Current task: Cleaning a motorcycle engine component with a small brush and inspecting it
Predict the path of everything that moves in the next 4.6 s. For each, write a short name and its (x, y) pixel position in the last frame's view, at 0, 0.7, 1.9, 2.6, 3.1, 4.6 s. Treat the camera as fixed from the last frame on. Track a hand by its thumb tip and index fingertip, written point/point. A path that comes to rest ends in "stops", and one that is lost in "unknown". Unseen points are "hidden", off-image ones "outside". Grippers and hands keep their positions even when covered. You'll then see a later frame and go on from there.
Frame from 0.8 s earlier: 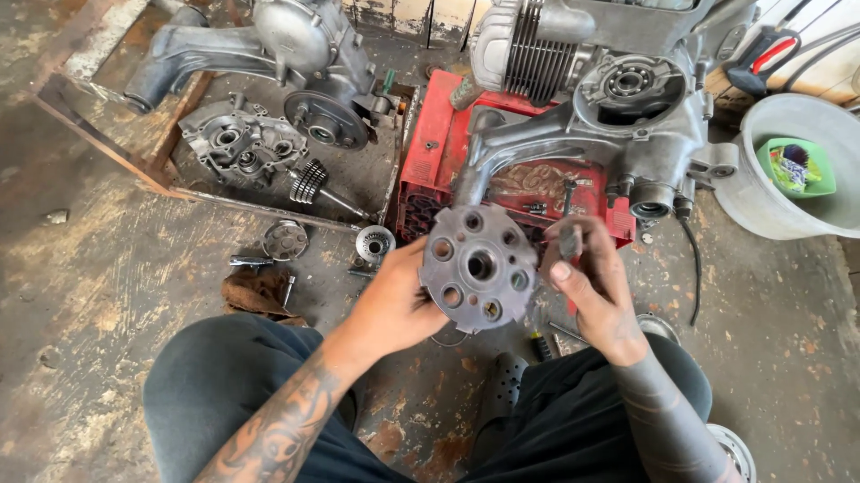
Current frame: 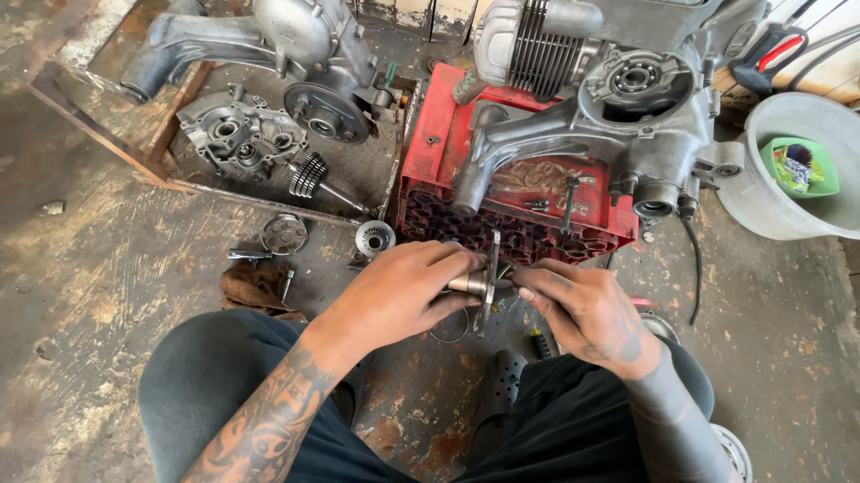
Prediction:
round metal clutch plate with holes and hub: (489, 280) (493, 262) (535, 289) (527, 289) (533, 294) (553, 281)
small red-handled brush: (519, 278) (577, 249) (527, 354) (552, 334) (570, 318) (547, 364)
left hand: (465, 302)/(470, 269) (472, 284)/(479, 234) (523, 314)/(514, 270) (492, 306)/(510, 262) (491, 308)/(513, 268) (515, 299)/(519, 253)
right hand: (525, 291)/(515, 287) (578, 256)/(543, 230) (547, 358)/(523, 231) (494, 330)/(554, 235) (505, 343)/(570, 249) (642, 290)/(575, 271)

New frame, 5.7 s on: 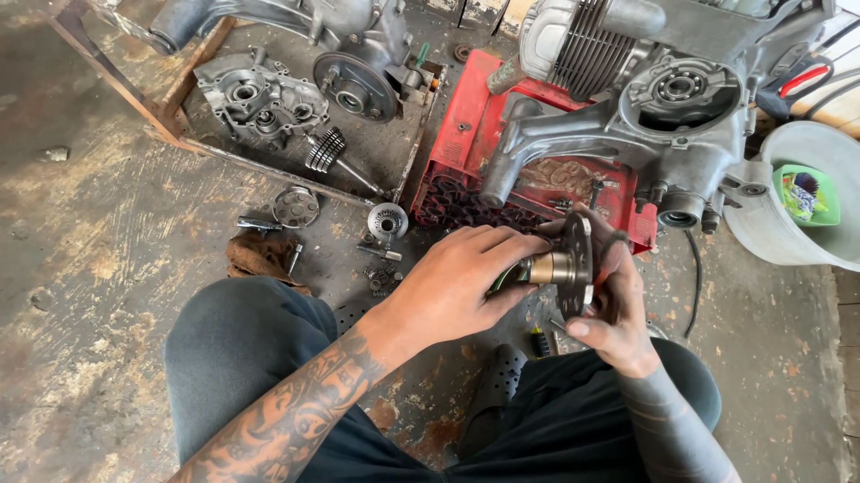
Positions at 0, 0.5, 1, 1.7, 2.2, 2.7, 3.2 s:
round metal clutch plate with holes and hub: (572, 267) (566, 270) (577, 275) (548, 278) (543, 255) (540, 255) (514, 232)
small red-handled brush: hidden (587, 303) (591, 307) (596, 314) (654, 282) (616, 273) (575, 254)
left hand: (527, 287)/(544, 244) (525, 287)/(541, 247) (537, 294)/(559, 257) (523, 292)/(543, 258) (524, 284)/(530, 242) (533, 275)/(530, 253) (516, 249)/(508, 231)
right hand: (565, 334)/(581, 210) (537, 346)/(583, 205) (583, 347)/(582, 212) (515, 345)/(589, 219) (614, 305)/(642, 206) (612, 279)/(601, 252) (579, 258)/(584, 242)

